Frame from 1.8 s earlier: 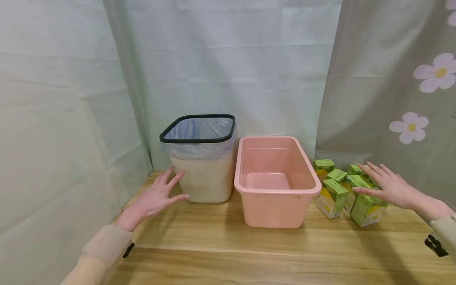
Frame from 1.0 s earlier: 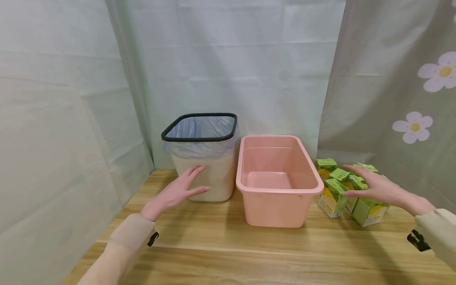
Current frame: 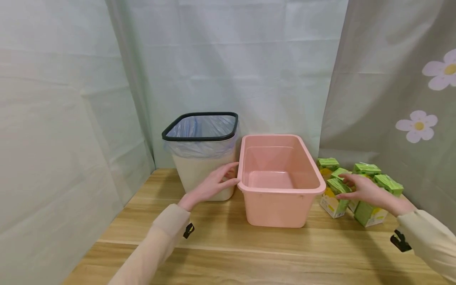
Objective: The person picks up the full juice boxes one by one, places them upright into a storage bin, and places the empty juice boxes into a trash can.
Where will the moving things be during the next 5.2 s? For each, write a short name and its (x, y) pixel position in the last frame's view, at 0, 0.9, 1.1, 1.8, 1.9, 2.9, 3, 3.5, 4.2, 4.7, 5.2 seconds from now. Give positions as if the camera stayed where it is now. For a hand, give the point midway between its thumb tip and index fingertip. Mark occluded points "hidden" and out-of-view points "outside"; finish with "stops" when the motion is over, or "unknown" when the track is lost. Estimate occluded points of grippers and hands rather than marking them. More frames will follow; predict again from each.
green and yellow juice box: (334, 198) (334, 198) (334, 198) (334, 199) (334, 199) (348, 166) (348, 162) (329, 139) (288, 143) (270, 148) (259, 157)
right hand: (330, 186) (331, 189) (332, 188) (332, 189) (332, 189) (349, 155) (349, 151) (327, 129) (285, 132) (265, 139) (253, 149)

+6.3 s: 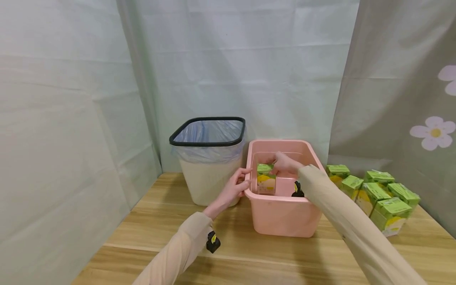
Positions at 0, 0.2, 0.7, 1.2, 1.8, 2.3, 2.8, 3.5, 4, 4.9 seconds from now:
right hand: (259, 170) (259, 173) (262, 177) (262, 177) (258, 162) (265, 152) (288, 141) (321, 150) (330, 162) (329, 168)

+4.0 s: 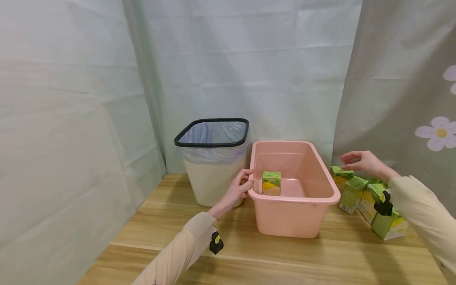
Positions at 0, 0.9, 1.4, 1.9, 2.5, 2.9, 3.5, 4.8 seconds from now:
green and yellow juice box: (341, 177) (340, 176) (340, 176) (340, 177) (341, 172) (344, 162) (348, 150) (301, 143)
right hand: (334, 163) (333, 168) (336, 169) (336, 172) (339, 165) (344, 154) (348, 139) (299, 133)

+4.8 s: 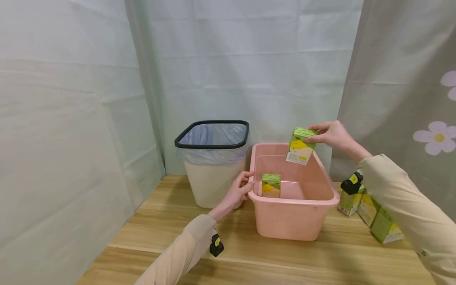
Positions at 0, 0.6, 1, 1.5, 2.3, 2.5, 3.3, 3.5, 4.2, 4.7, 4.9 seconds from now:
green and yellow juice box: (301, 146) (286, 157) (285, 160) (286, 164) (286, 175) (287, 177) (288, 184) stops
right hand: (299, 135) (280, 147) (279, 150) (278, 156) (280, 168) (281, 171) (282, 178) (281, 176) (282, 156) (289, 149) (296, 146)

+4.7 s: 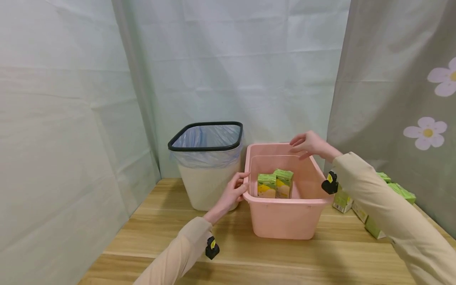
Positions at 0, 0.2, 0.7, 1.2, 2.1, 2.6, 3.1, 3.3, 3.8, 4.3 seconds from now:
green and yellow juice box: (360, 211) (360, 211) (360, 211) (360, 211) (360, 211) (360, 211) (360, 211) (360, 211) (359, 197) (359, 197)
right hand: (282, 148) (289, 146) (306, 144) (321, 144) (340, 152) (349, 160) (361, 177) (366, 183) (367, 188) (364, 190)

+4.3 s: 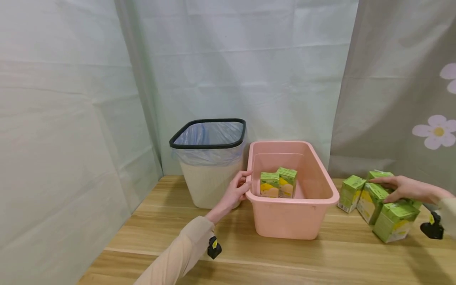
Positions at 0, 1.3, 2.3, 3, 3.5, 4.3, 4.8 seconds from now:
green and yellow juice box: (372, 203) (378, 181) (348, 158) (309, 159) (291, 167) (287, 182) (286, 186)
right hand: (370, 190) (374, 166) (344, 142) (302, 144) (283, 155) (279, 175) (278, 181)

